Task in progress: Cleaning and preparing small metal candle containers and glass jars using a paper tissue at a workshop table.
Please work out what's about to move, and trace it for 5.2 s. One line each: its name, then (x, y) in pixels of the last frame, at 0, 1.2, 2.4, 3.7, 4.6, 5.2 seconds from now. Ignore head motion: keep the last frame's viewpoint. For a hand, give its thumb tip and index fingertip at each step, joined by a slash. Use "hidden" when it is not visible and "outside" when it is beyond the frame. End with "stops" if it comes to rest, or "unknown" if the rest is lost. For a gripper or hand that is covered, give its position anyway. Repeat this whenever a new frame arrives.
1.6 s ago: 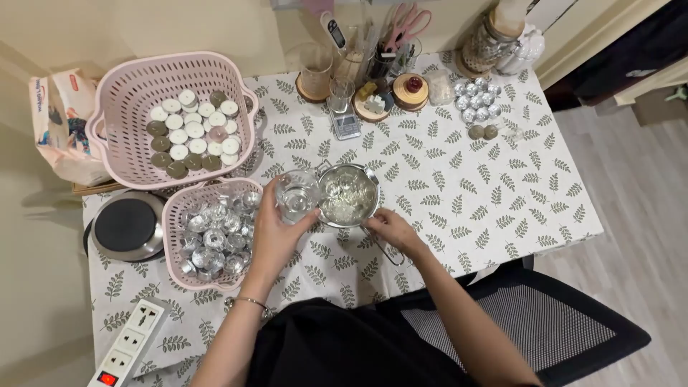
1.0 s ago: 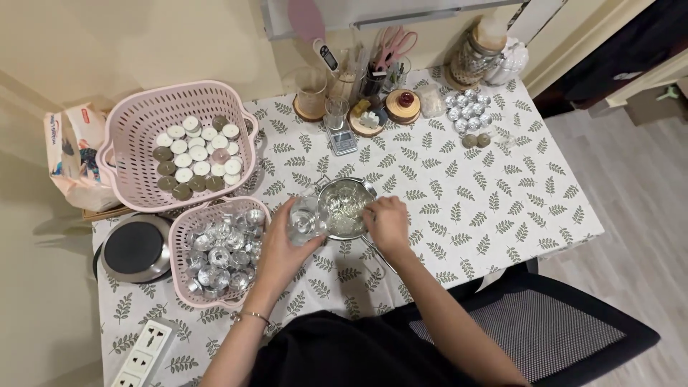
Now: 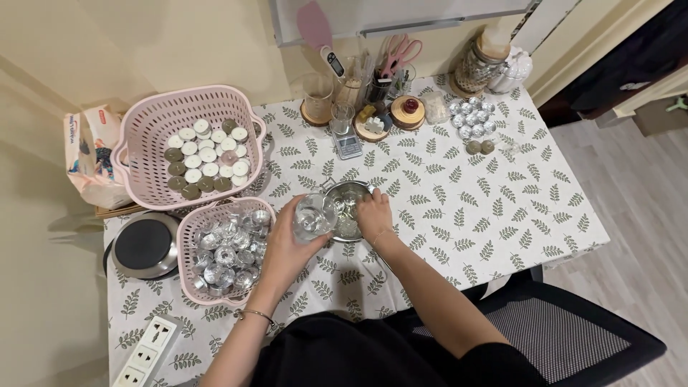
right hand: (365, 213)/(363, 205) (360, 192)/(358, 179) (361, 219)/(358, 208) (358, 227)/(354, 206) (367, 209)/(362, 200) (360, 192)/(352, 182)

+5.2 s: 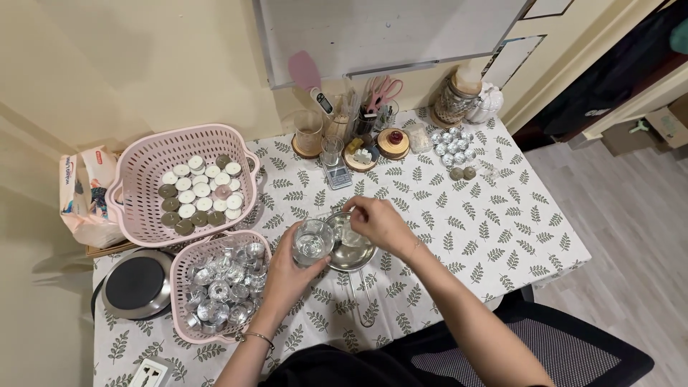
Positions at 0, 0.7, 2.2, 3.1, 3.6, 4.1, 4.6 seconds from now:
clear glass jar: (312, 242) (325, 243) (310, 238) (313, 237) (305, 235) (328, 237) (317, 235)
left hand: (331, 261)/(301, 221) (341, 263)/(313, 220) (329, 253)/(303, 217) (331, 254)/(302, 217) (324, 253)/(296, 216) (346, 253)/(326, 213) (337, 252)/(309, 216)
right hand: (354, 222)/(346, 213) (356, 216)/(351, 203) (359, 244)/(356, 237) (348, 233)/(351, 225) (333, 236)/(339, 231) (332, 228)/(341, 218) (350, 256)/(336, 234)

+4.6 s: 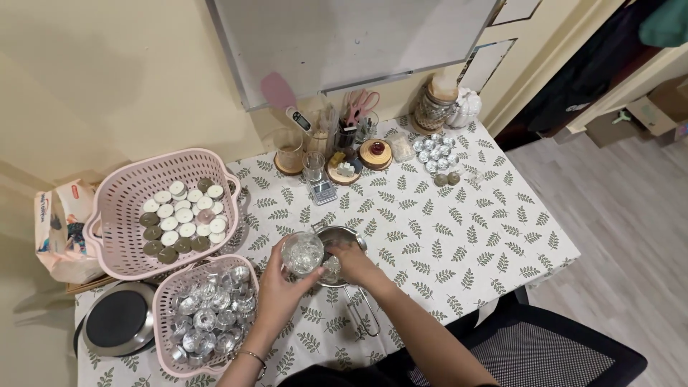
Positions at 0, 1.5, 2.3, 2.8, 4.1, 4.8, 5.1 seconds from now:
clear gel wax chunk: (332, 266) (339, 246) hidden hidden hidden hidden hidden
clear gel wax chunk: hidden hidden hidden hidden hidden (343, 224) (312, 248)
right hand: (342, 269)/(326, 248) (348, 223)/(348, 222) (346, 261)/(341, 238) (345, 237)/(343, 229) (328, 274)/(340, 239) (347, 236)/(345, 215) (317, 269)/(310, 234)

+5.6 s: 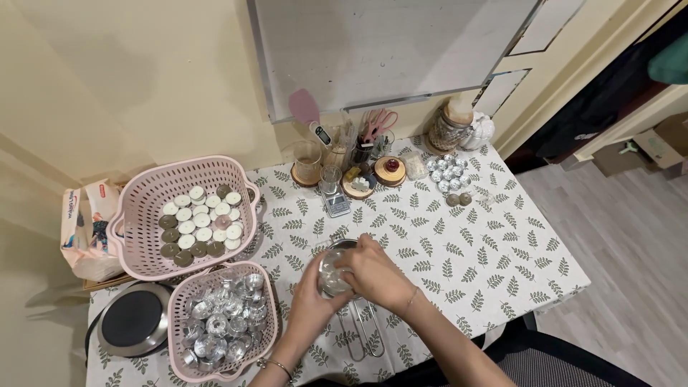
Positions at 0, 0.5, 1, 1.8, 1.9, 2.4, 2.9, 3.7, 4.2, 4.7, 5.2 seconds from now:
clear glass jar: (333, 274) (337, 264) (340, 265) (346, 265) (346, 263) (346, 261) (332, 259) (359, 228) (383, 216) (417, 201) (436, 178)
left hand: (356, 294)/(329, 250) (358, 279)/(332, 242) (357, 285)/(330, 238) (367, 290)/(339, 244) (366, 288)/(337, 240) (366, 287)/(339, 235) (355, 280)/(324, 236) (372, 250)/(350, 202) (395, 238)/(374, 197) (385, 206)/(372, 169) (387, 186)/(382, 169)
right hand: (347, 279)/(335, 265) (355, 259)/(351, 249) (346, 268)/(353, 251) (353, 264)/(349, 241) (355, 262)/(354, 238) (359, 259)/(362, 241) (354, 261)/(354, 256) (391, 232)/(393, 219) (369, 237)/(397, 179) (398, 214)/(427, 174) (421, 187)/(445, 158)

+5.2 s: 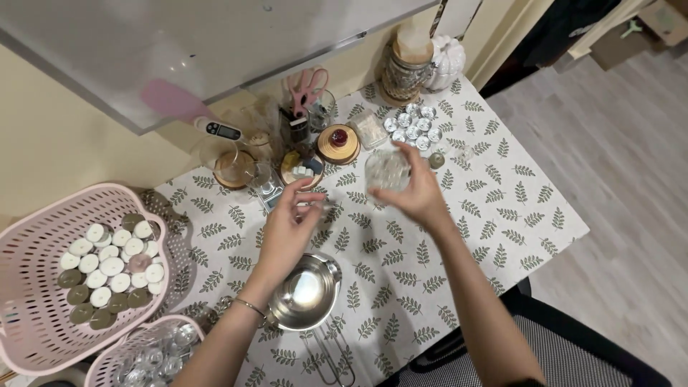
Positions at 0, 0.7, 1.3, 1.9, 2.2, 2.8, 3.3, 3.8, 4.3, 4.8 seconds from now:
clear glass jar: (387, 173) (355, 103) (338, 183) (342, 192) (336, 204) (315, 210) (333, 193) (342, 192) (342, 197) (342, 197)
round wooden coaster: (338, 143) (338, 143) (338, 143) (334, 145) (346, 141) (340, 198) stops
round wooden coaster: hidden hidden hidden hidden hidden (342, 142) (342, 142) (340, 142) (377, 170) (374, 190)
small dark red candle: (339, 138) (339, 138) (339, 138) (338, 139) (351, 134) (342, 195) (342, 143) (341, 139) (380, 168) (375, 187)
left hand: (319, 206)/(311, 180) (323, 203)/(314, 177) (298, 231)/(290, 207) (355, 202)/(322, 160) (350, 214)/(317, 167) (331, 219)/(295, 173) (347, 200)/(315, 159) (358, 203)/(321, 156) (279, 241)/(254, 217) (229, 274)/(217, 253)
right hand: (369, 193)/(395, 141) (345, 117)/(367, 76) (329, 198)/(348, 155) (338, 165)/(340, 118) (349, 161)/(355, 113) (335, 213)/(352, 177) (341, 154)/(350, 134) (339, 165)/(344, 117) (367, 191)/(379, 150) (358, 243)/(365, 222)

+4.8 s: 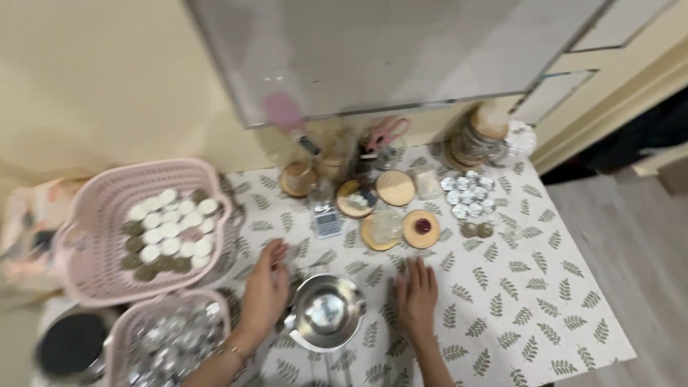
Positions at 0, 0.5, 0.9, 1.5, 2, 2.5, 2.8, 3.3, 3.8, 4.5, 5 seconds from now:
white paper tissue: hidden hidden hidden hidden hidden hidden (0, 223) (128, 292) (136, 332) (194, 343) (144, 324)
left hand: (282, 264)/(279, 242) (139, 273)/(121, 258) (89, 234)/(81, 237) (104, 244)/(96, 249) (94, 235)/(82, 238) (89, 237)/(71, 234) outside (80, 291)/(98, 263) (101, 336)/(135, 312) (111, 366)/(137, 335) (28, 302)/(52, 291)
right hand: (398, 278)/(411, 260) (410, 262)/(421, 253) (313, 265)/(320, 251) (322, 257)/(327, 248) (312, 275)/(314, 266) (311, 286)/(312, 276) (286, 280)/(288, 270) (190, 283)/(203, 258) (183, 342)/(184, 303) (269, 324)/(262, 305) (184, 316)/(184, 311)

